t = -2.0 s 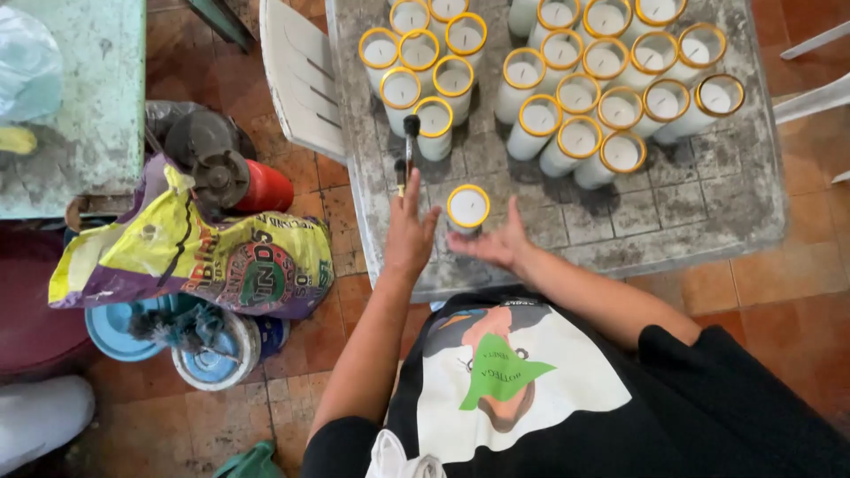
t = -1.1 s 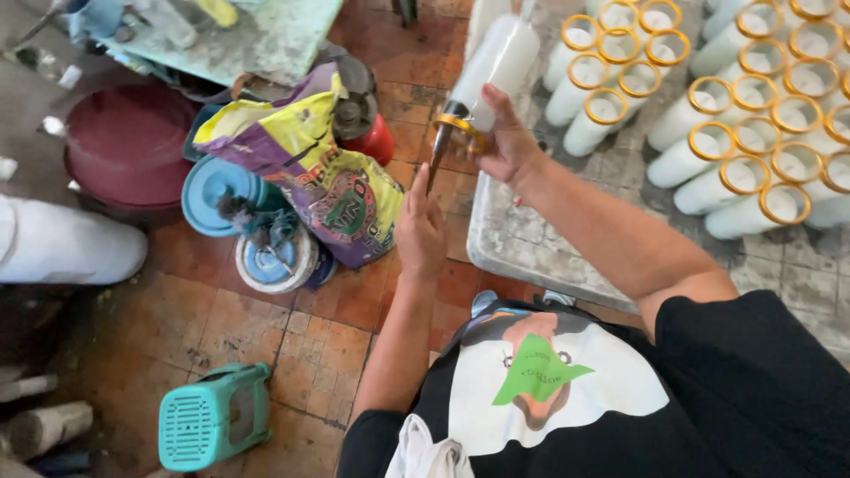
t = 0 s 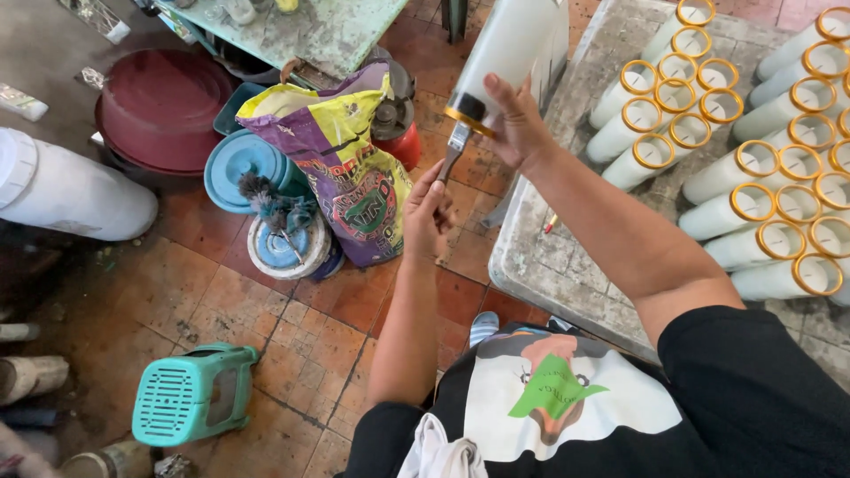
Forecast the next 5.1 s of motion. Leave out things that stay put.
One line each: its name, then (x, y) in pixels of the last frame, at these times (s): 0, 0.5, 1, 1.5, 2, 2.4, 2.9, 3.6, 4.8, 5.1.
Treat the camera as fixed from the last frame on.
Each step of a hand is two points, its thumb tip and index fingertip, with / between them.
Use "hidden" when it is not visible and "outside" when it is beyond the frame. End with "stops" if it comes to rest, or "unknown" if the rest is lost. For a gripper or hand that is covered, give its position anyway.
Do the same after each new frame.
brown-handled makeup brush: (456, 143) (381, 131) (412, 147) (463, 115) (385, 119) (434, 140) (532, 202) (594, 177) (586, 180) (546, 176)
white gold-rimmed glass candle: (502, 64) (475, 57) (501, 53) (512, 71) (515, 88) (539, 102) (640, 238) (671, 253) (699, 240) (844, 98)
left hand: (439, 184)/(441, 163) (392, 183)/(376, 157) (400, 201)/(392, 176) (443, 171)/(444, 133) (381, 183)/(368, 160) (415, 183)/(420, 155) (510, 218)/(518, 204) (571, 191)/(576, 178) (570, 195)/(572, 179) (534, 197)/(530, 182)
right hand: (485, 81)/(527, 65) (451, 119)/(489, 28) (507, 27)/(497, 33) (509, 44)/(483, 74) (539, 47)/(493, 77) (557, 75)/(509, 102) (661, 225)/(640, 224) (691, 282)/(663, 281) (692, 261)/(713, 213) (840, 117)/outside

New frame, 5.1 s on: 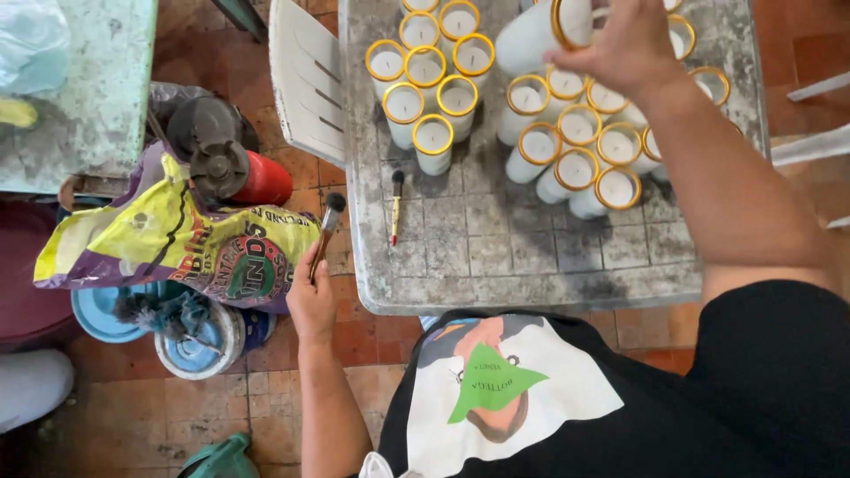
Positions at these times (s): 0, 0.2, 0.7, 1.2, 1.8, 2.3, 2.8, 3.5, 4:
brown-handled makeup brush: (325, 234) (311, 251) (316, 253) (320, 249) (324, 247) (318, 253) (312, 240) (380, 236) (371, 240)
white gold-rimmed glass candle: (545, 33) (544, 10) (514, 50) (516, 56) hidden hidden hidden hidden hidden
white gold-rimmed glass candle: (473, 61) (473, 61) (473, 61) (473, 61) (473, 61) (485, 64) (479, 139) (470, 246) (469, 243)
left hand: (321, 265)/(315, 246) (309, 280)/(303, 263) (317, 280)/(307, 265) (320, 275)/(311, 261) (324, 273)/(316, 259) (316, 279)/(309, 264) (308, 270)/(302, 253) (363, 271)/(371, 246) (357, 274)/(363, 251)
right hand: (545, 61)/(579, 11) (540, 30)/outside (513, 76)/(514, 22) (529, 73)/(512, 31) (490, 74)/(445, 40) (491, 88)/(475, 44) unknown

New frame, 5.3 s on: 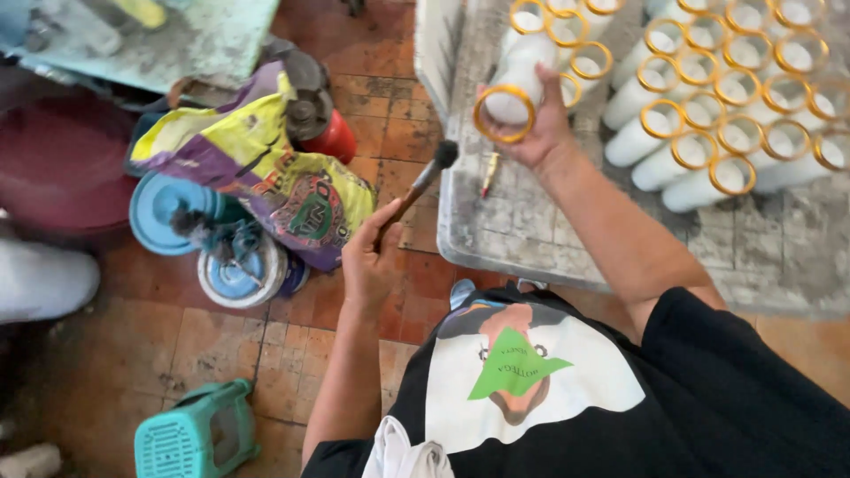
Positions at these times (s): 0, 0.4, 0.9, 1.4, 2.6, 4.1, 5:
brown-handled makeup brush: (417, 190) (379, 132) (328, 141) (238, 155) (338, 120) (493, 133) (667, 106)
white gold-rimmed glass candle: (515, 90) (391, 44) (329, 43) (317, 53) (374, 67) (593, 178) (599, 174)
left hand: (396, 225)/(396, 201) (360, 188)/(355, 161) (334, 197)/(318, 173) (281, 214)/(259, 188) (337, 179)/(327, 144) (473, 165)/(484, 145) (653, 111)/(657, 113)
right hand: (540, 70)/(494, 85) (397, 15)/(366, 38) (325, 40)/(314, 21) (311, 89)/outside (363, 39)/(366, 70) (605, 172)/(587, 165) (586, 197)/(606, 149)

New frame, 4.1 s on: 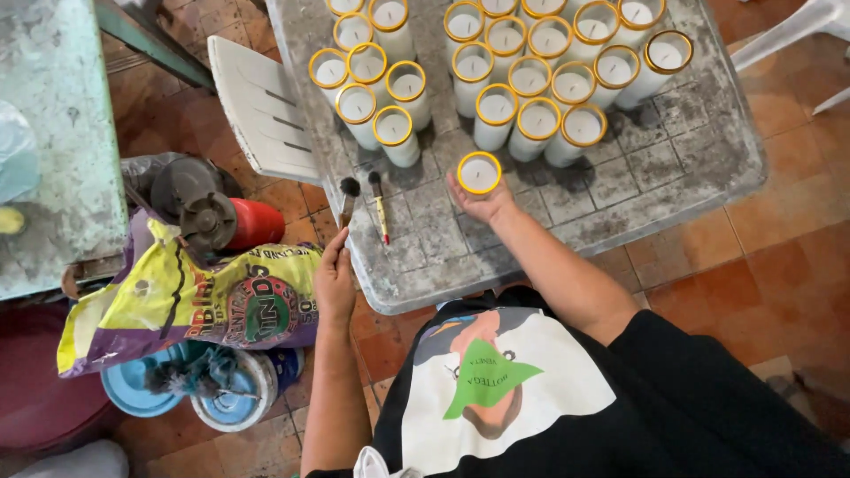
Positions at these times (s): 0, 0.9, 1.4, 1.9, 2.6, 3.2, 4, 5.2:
brown-handled makeup brush: (345, 212) (491, 100) (415, 80) (271, 240) (285, 268) (293, 262) (288, 248) (326, 268)
white gold-rimmed glass candle: (478, 175) (476, 179) (497, 150) outside outside (429, 19) stops
white gold-rimmed glass candle: (392, 27) (392, 27) (392, 27) (392, 27) (392, 27) (392, 27) outside (442, 202)
left hand: (343, 251)/(343, 228) (481, 113)/(486, 111) (397, 117)/(404, 98) (272, 273)/(259, 261) (290, 297)/(278, 290) (297, 289)/(286, 281) (287, 279)/(278, 267) (321, 296)/(314, 277)
right hand: (486, 165)/(467, 166) (473, 207)/(466, 157) (500, 179)/(486, 120) outside (429, 19)/outside (414, 38)/outside (420, 5)/outside (466, 181)/(427, 213)

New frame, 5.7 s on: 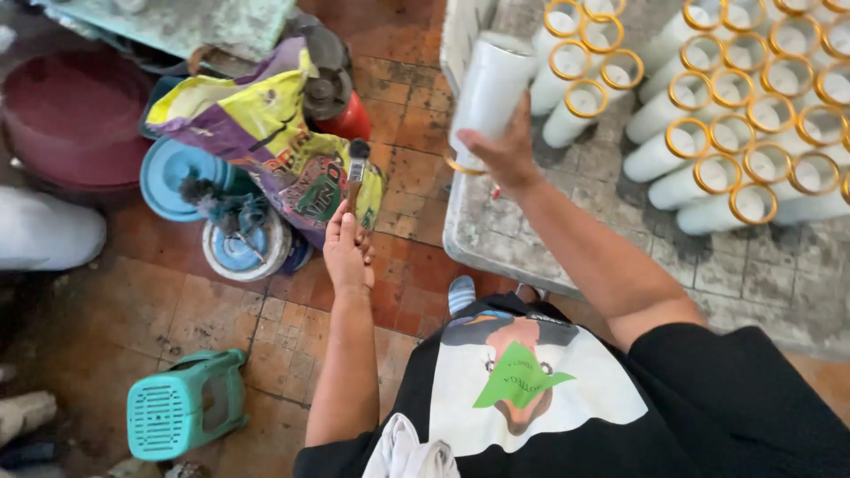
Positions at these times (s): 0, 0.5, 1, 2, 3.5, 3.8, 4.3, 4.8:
brown-handled makeup brush: (355, 183) (350, 181) (379, 115) (336, 121) (300, 142) (421, 148) (413, 156) (320, 135)
white gold-rimmed glass candle: (489, 101) (406, 33) (419, 36) (402, 32) (470, 59) (460, 77) (458, 83) (441, 58)
left hand: (347, 215)/(347, 203) (338, 237)/(330, 215) (357, 165)/(356, 137) (323, 178)/(320, 151) (307, 186)/(295, 162) (391, 197)/(396, 175) (380, 195)/(402, 172) (316, 199)/(309, 172)
right hand: (461, 131)/(507, 79) outside/(396, 2) (407, 5)/(427, 23) (367, 88)/(420, 0) (494, 17)/(463, 30) (477, 35)/(448, 56) (452, 65)/(450, 71) (405, 111)/(470, 26)

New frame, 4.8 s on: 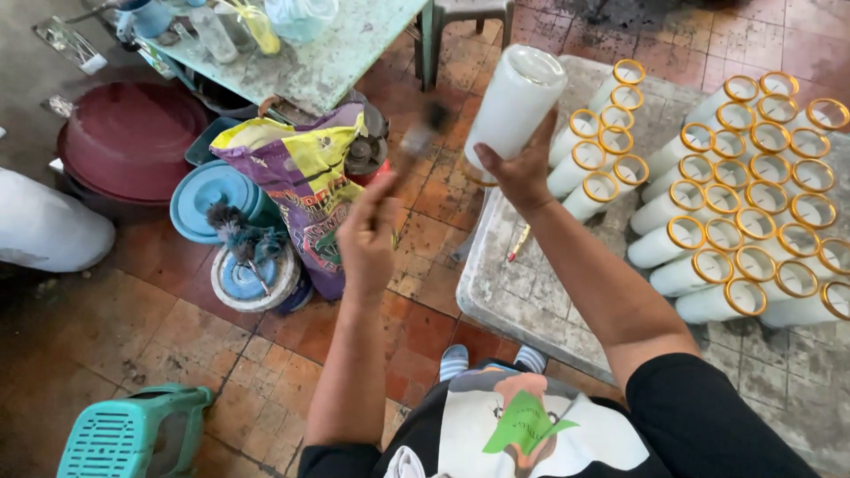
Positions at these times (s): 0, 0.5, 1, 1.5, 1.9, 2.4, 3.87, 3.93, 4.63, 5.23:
brown-handled makeup brush: (409, 150) (416, 156) (510, 182) (583, 205) (577, 207) (517, 254) stops
white gold-rimmed glass candle: (511, 113) (531, 129) (537, 156) (574, 226) (608, 266) (605, 277) (679, 115) (677, 118) hidden hidden
left hand: (390, 202)/(393, 177) (387, 200)/(389, 178) (473, 211)/(496, 192) (547, 209)/(568, 215) (546, 221)/(562, 211) (504, 274)/(502, 263) stops
right hand: (470, 152)/(534, 96) (559, 105)/(516, 114) (557, 129)/(528, 139) (601, 206)/(567, 210) (617, 262)/(601, 258) (632, 305)/(607, 310) (679, 117)/(696, 87) (679, 120)/(698, 93) unknown

